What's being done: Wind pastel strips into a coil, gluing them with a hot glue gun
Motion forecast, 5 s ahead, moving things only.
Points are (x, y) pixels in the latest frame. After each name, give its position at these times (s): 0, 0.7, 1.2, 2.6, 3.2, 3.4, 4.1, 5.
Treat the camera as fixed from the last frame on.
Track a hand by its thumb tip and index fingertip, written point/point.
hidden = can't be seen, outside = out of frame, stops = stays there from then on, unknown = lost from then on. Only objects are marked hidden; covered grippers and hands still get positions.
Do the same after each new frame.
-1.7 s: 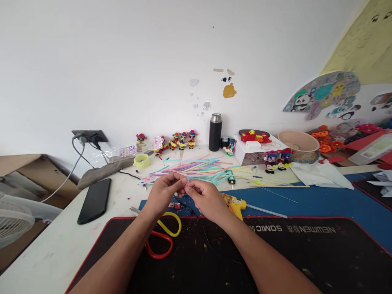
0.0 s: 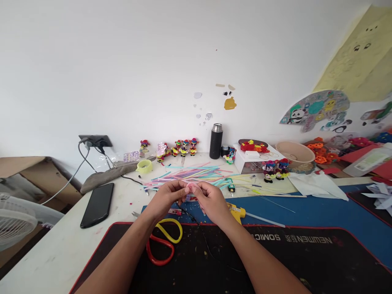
pink pipe cleaner coil: (189, 189) (191, 188) (190, 189) (189, 194) (187, 197) (187, 197) (186, 197) (192, 187)
left hand: (192, 188)/(189, 193) (196, 191)/(189, 196) (194, 188)/(189, 194) (189, 193)/(184, 197) (189, 197)/(186, 199) (189, 196)/(185, 199) (190, 195)/(185, 200) (191, 193)/(184, 198)
right hand: (191, 185)/(192, 195) (192, 187)/(193, 193) (191, 188)/(194, 196) (193, 185)/(193, 191) (188, 190)/(190, 197) (187, 192)/(189, 197) (187, 196)/(190, 201) (193, 185)/(196, 192)

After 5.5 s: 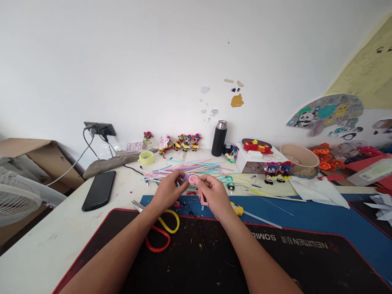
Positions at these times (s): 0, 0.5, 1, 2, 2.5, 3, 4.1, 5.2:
pink pipe cleaner coil: (193, 180) (193, 179) (191, 182) (189, 188) (186, 199) (186, 208) (191, 208) (191, 208)
purple pipe cleaner coil: (186, 178) (186, 175) (185, 175) (182, 174) (179, 173) (179, 173) (176, 171) (180, 173)
yellow hot glue gun: (237, 210) (237, 210) (237, 210) (237, 210) (237, 210) (237, 210) (233, 212) (228, 204)
left hand: (189, 180)/(186, 179) (188, 178)/(185, 176) (187, 178)/(185, 175) (184, 172)/(184, 175) (180, 171)/(183, 174) (182, 173)/(183, 174) (178, 169)/(179, 171) (184, 175)/(182, 177)
right hand: (194, 177)/(197, 185) (194, 177)/(197, 185) (191, 179)/(195, 188) (188, 184)/(192, 193) (183, 197)/(190, 203) (187, 207)/(191, 214) (233, 213)/(241, 222) (224, 208)/(227, 216)

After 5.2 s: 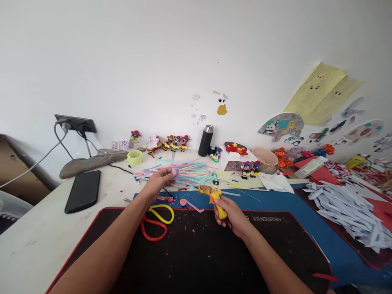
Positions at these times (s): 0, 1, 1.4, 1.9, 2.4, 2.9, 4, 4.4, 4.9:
yellow hot glue gun: (214, 196) (216, 195) (209, 181) (200, 171) (203, 171) (201, 174) stops
right hand: (213, 197)/(215, 204) (212, 199)/(214, 206) (205, 181)/(203, 187) (203, 168)/(196, 175) (203, 169)/(196, 175) (200, 171)/(194, 178) (195, 174)/(195, 186) stops

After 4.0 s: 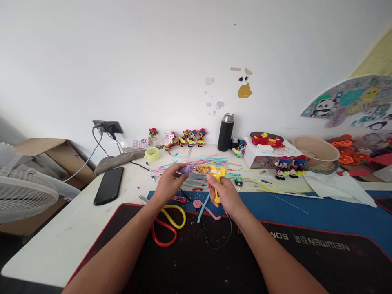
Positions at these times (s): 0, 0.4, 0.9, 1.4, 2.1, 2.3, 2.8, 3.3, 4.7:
right hand: (207, 174)/(209, 188) (205, 174)/(210, 189) (205, 174)/(210, 190) (204, 175)/(210, 191) (204, 175)/(212, 191) (205, 175)/(212, 190) (206, 174)/(213, 191) (205, 174)/(213, 192) (206, 174)/(214, 195)

